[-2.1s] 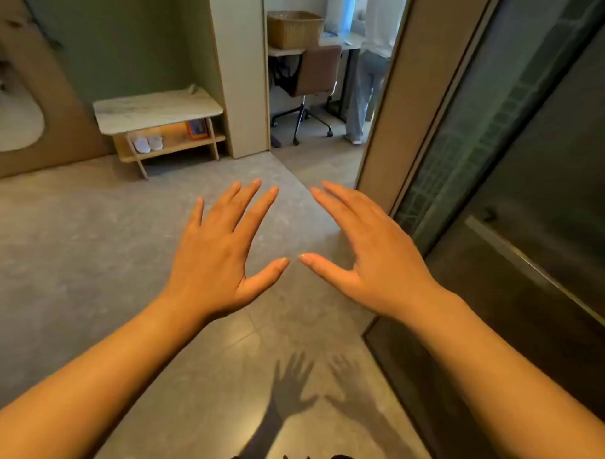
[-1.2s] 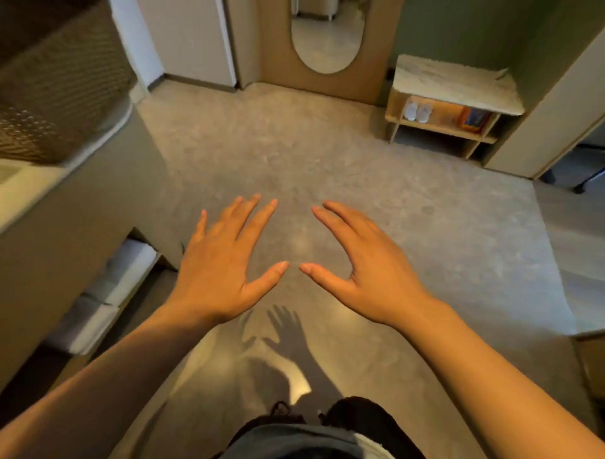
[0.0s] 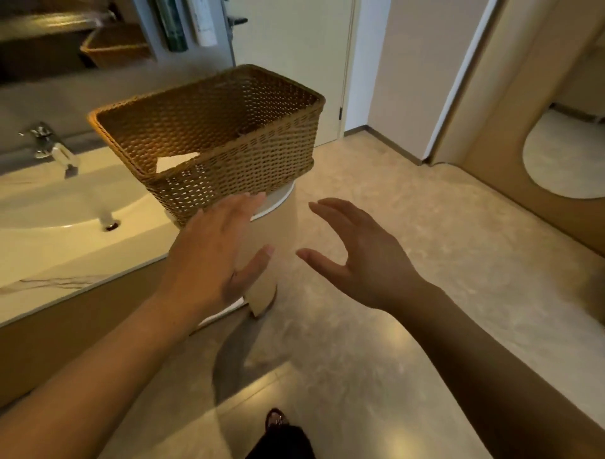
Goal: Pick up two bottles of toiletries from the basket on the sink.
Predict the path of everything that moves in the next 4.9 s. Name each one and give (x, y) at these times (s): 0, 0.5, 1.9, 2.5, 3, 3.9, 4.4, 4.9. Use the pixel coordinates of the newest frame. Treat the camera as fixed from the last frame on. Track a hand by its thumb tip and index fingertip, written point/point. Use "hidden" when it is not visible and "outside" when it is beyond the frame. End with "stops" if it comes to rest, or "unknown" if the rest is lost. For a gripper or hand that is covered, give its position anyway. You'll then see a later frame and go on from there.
dark green shampoo pump bottle: hidden hidden (251, 134) (251, 134) (251, 134) (217, 112) (204, 116) (205, 108)
left hand: (274, 238)/(260, 195) (236, 113)/(223, 86) (213, 99)/(193, 96) (246, 143)/(238, 134) (250, 152)/(246, 141) (222, 134)/(209, 119) (208, 130)/(189, 124) (212, 127)/(189, 113)
right hand: (296, 249)/(308, 200) (252, 110)/(259, 86) (222, 77)/(208, 70) (231, 84)/(223, 77) (234, 81)/(227, 74) (231, 78)/(223, 71) (228, 99)/(221, 91) (239, 131)/(233, 117)

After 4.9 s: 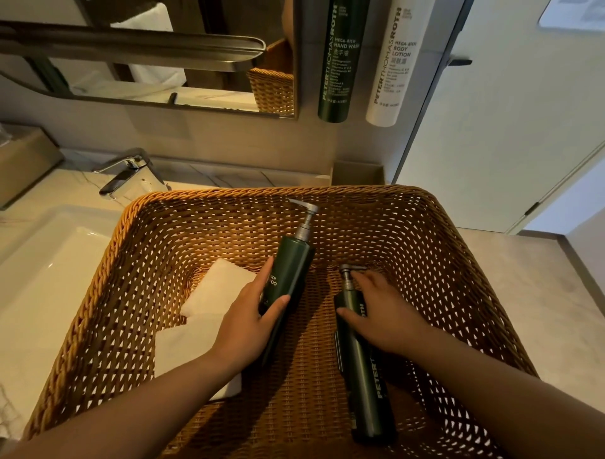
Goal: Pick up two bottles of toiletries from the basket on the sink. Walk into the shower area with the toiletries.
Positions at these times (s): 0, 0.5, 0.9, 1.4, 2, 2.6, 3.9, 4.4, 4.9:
dark green shampoo pump bottle: (285, 285) (283, 284) (285, 284) (293, 275) (318, 274) (361, 379) hidden hidden hidden
dark green body cleanser pump bottle: (362, 353) (360, 352) (356, 352) (355, 318) (419, 313) hidden hidden hidden hidden
left hand: (289, 297)/(272, 251) (290, 297)/(276, 251) (292, 297)/(277, 250) (296, 287)/(280, 237) (309, 270)/(278, 211) (327, 328)/(268, 230) unknown
right hand: (336, 307)/(346, 263) (334, 328)/(341, 275) (328, 346)/(334, 276) (330, 309)/(342, 233) (354, 294)/(361, 201) (389, 334)/(432, 174) unknown

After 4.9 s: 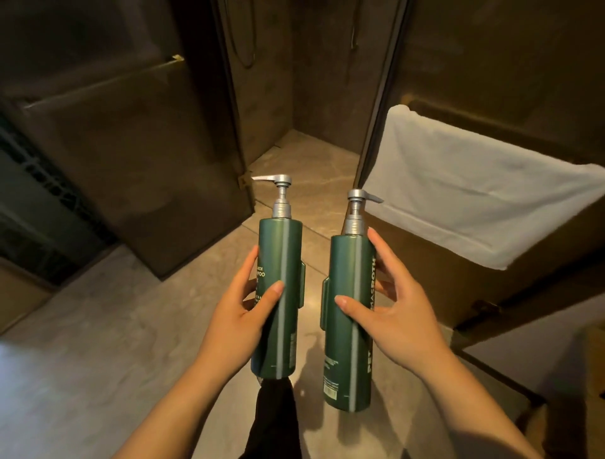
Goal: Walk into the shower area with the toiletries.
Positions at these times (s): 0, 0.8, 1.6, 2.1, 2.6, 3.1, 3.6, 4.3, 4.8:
dark green shampoo pump bottle: (279, 287) (251, 124) (266, 57) (268, 33) (284, 22) (312, 10) (286, 2) outside outside
dark green body cleanser pump bottle: (350, 310) (291, 115) (297, 58) (294, 32) (307, 21) (332, 11) outside outside outside
left hand: (281, 284)/(259, 237) (251, 121)/(238, 103) (267, 57)/(259, 40) (269, 32)/(263, 20) (286, 20)/(279, 12) (312, 8)/outside (287, 1)/outside outside outside
right hand: (337, 300)/(371, 226) (285, 116)/(303, 72) (294, 57)/(306, 29) (293, 31)/(305, 6) (305, 21)/outside (329, 10)/outside outside outside outside

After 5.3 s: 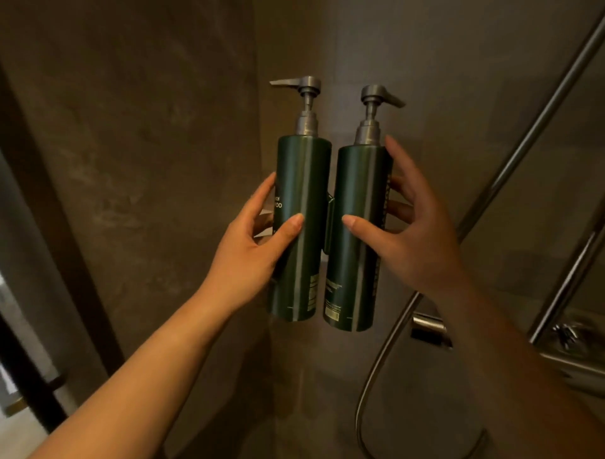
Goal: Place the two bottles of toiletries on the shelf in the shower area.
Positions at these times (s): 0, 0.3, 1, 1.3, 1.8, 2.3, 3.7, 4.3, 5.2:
dark green shampoo pump bottle: (299, 217) (290, 163) (295, 166) (295, 167) (295, 168) (290, 168) (284, 166) (282, 163) (279, 163)
dark green body cleanser pump bottle: (357, 226) (341, 170) (335, 167) (334, 167) (338, 170) (339, 170) (332, 167) (326, 165) (321, 164)
left hand: (300, 217)/(279, 162) (291, 167)/(273, 119) (299, 175)/(279, 134) (301, 188)/(276, 143) (296, 201)/(276, 158) (294, 207)/(270, 160) (294, 206)/(266, 161) (289, 194)/(264, 149) (286, 198)/(263, 161)
right hand: (347, 219)/(387, 137) (330, 164)/(369, 86) (323, 171)/(351, 103) (322, 174)/(354, 109) (326, 206)/(361, 150) (329, 208)/(365, 157) (318, 214)/(352, 156) (310, 206)/(346, 146) (306, 206)/(336, 150)

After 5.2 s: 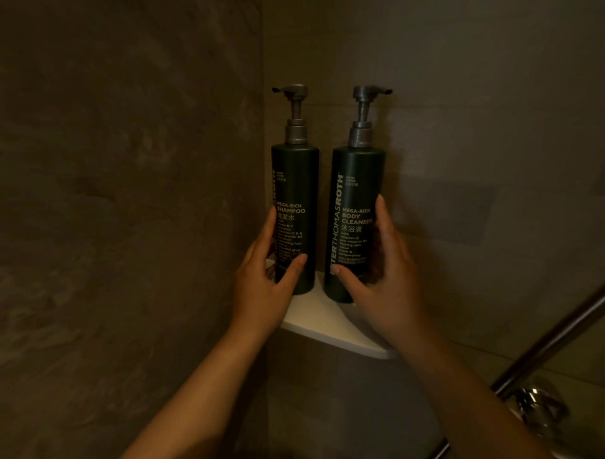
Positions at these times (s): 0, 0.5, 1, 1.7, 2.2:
dark green body cleanser pump bottle: (354, 214) (349, 214) (349, 214) (341, 213) (339, 212)
left hand: (303, 255)/(272, 206) (300, 256)/(270, 207) (300, 245)/(269, 199) (297, 242)/(272, 193) (297, 243)/(272, 193)
right hand: (332, 268)/(378, 197) (326, 271)/(373, 198) (328, 273)/(373, 196) (324, 270)/(364, 194) (323, 268)/(362, 195)

